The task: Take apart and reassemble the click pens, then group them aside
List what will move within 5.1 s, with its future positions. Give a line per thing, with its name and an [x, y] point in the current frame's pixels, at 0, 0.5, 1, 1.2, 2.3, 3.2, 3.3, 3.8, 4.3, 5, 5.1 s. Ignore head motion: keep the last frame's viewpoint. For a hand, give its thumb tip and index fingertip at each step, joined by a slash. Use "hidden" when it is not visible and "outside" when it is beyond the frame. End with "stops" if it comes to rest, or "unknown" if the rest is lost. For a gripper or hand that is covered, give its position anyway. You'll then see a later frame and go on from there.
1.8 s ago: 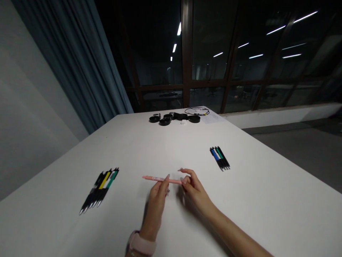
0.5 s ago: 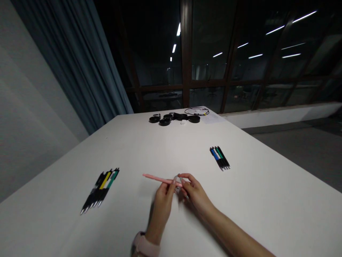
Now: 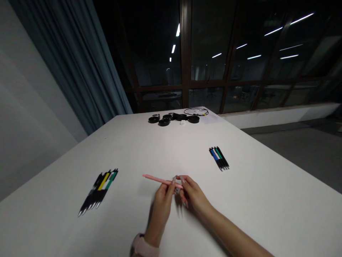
pink click pen barrel: [161, 181] [153, 179] [139, 175] [163, 178] [173, 176] [172, 174] [171, 173] [172, 181] stops
thin ink refill: hidden [175, 183] [184, 172] [185, 173] [181, 180] stops
small metal spring: hidden hidden hidden hidden hidden outside outside hidden hidden [210, 246] [210, 246]
left hand: [175, 179]/[177, 185] [166, 176]/[170, 181] [150, 171]/[155, 179] [172, 178]/[168, 194] [179, 187]/[182, 176] [179, 187]/[183, 177] [181, 191]/[186, 178] outside unknown
right hand: [181, 177]/[175, 180] [178, 181]/[179, 188] [190, 173]/[191, 179] [192, 177]/[191, 179] [186, 186]/[184, 185] [192, 178]/[190, 175] [191, 178]/[190, 176] [192, 178]/[189, 175] [191, 177]/[189, 177] [191, 176]/[188, 174] [190, 175]/[188, 172]

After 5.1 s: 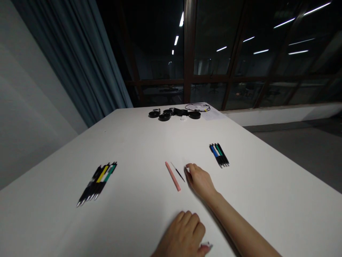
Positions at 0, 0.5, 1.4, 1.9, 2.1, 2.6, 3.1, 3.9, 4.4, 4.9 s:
thin ink refill: [178, 172] [174, 168] [173, 167] [187, 173] [187, 173] [186, 173] [183, 177] [181, 179] [177, 183] [163, 176]
small metal spring: [207, 244] hidden hidden [179, 191] [178, 190] [178, 189] hidden hidden hidden hidden
left hand: [210, 248]/[199, 234] [207, 238]/[199, 234] [182, 200]/[182, 208] [177, 193]/[176, 194] [177, 193]/[176, 194] [176, 193]/[176, 194] [176, 192]/[177, 195] [179, 193]/[177, 200] [180, 197]/[177, 206] [171, 186]/[174, 191]
right hand: [189, 171]/[186, 168] [178, 175]/[172, 165] [171, 177]/[167, 165] [185, 174]/[185, 169] [183, 173]/[185, 171] [184, 174]/[185, 172] [181, 178]/[182, 176] [175, 183]/[181, 188] [173, 187]/[180, 193] [171, 189]/[174, 198]

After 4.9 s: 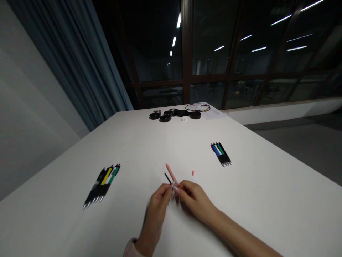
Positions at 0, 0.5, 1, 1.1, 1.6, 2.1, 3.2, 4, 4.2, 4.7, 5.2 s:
pink click pen barrel: [173, 176] [173, 176] [173, 176] [173, 176] [173, 176] [165, 179] [139, 171] [145, 173] [155, 183] [160, 196] [158, 195]
thin ink refill: [166, 176] [167, 175] [185, 173] [185, 173] [185, 174] [183, 168] [166, 187] [169, 182] hidden hidden hidden
left hand: [175, 185]/[178, 190] [174, 185]/[178, 193] [167, 181]/[171, 187] [167, 181]/[171, 188] [173, 187]/[176, 182] [172, 188]/[169, 194] [148, 173]/[153, 176] [157, 175]/[162, 178] [169, 182]/[173, 188] [170, 181]/[170, 203] [169, 180]/[169, 202]
right hand: [174, 188]/[178, 197] [176, 185]/[177, 192] [189, 181]/[190, 183] [189, 181]/[191, 184] [195, 172]/[193, 166] [189, 180]/[182, 170] [177, 198]/[168, 189] [180, 187]/[174, 185] [179, 179]/[181, 179] [182, 177]/[183, 179] [186, 174]/[183, 172]

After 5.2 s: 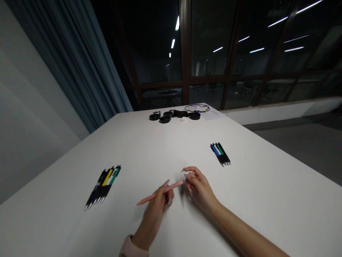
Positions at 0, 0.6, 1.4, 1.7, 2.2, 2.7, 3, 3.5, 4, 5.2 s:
small pink pen tip: hidden hidden hidden [188, 174] [185, 179] [184, 179] [184, 180] [184, 180] [184, 184] [186, 184]
right hand: [186, 174]/[183, 172] [183, 178]/[181, 173] [195, 173]/[191, 165] [189, 173]/[186, 168] [184, 179]/[180, 179] [188, 182]/[177, 177] [186, 183]/[175, 177] [184, 178]/[182, 179] [182, 177]/[186, 186] [185, 173]/[189, 191]

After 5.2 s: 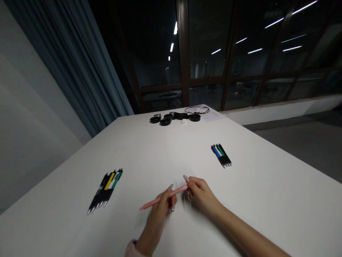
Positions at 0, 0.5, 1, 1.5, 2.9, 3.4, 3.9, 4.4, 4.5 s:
pink click pen barrel: [163, 198] [163, 198] [162, 199] [163, 202] [166, 189] [193, 161] [229, 155] stops
green and black click pen: [113, 186] [113, 186] [113, 186] [113, 186] [113, 186] [113, 186] [113, 186] [107, 191] [111, 190]
left hand: [172, 185]/[171, 207] [172, 185]/[171, 206] [172, 185]/[172, 206] [175, 188]/[174, 204] [169, 184]/[168, 195] [170, 184]/[171, 188] [125, 185]/[125, 184] [113, 191]/[109, 190] [114, 191]/[110, 191]
right hand: [186, 176]/[190, 194] [185, 177]/[190, 193] [184, 180]/[188, 193] [185, 179]/[189, 193] [182, 191]/[179, 187] [201, 165]/[201, 167] [236, 157]/[236, 161] stops

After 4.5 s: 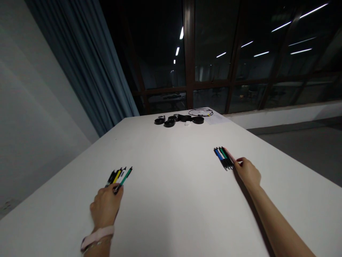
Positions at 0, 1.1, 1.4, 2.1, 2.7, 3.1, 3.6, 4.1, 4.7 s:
green and black click pen: [122, 182] [181, 188] [184, 188] [183, 183] [176, 179] [172, 178] [171, 182] stops
left hand: [122, 186]/[118, 185] [181, 190]/[177, 201] [181, 187]/[180, 197] [176, 185]/[176, 195] [177, 182]/[179, 180] [177, 181]/[178, 183] [176, 181]/[175, 194] [173, 180]/[171, 196] [175, 180]/[172, 196]
right hand: [236, 161]/[237, 162] [191, 177]/[193, 184] [190, 180]/[192, 187] [184, 190]/[186, 196] [184, 173]/[189, 197] [180, 185]/[185, 199] [184, 178]/[189, 199] [180, 184]/[181, 187] [181, 180]/[178, 182]

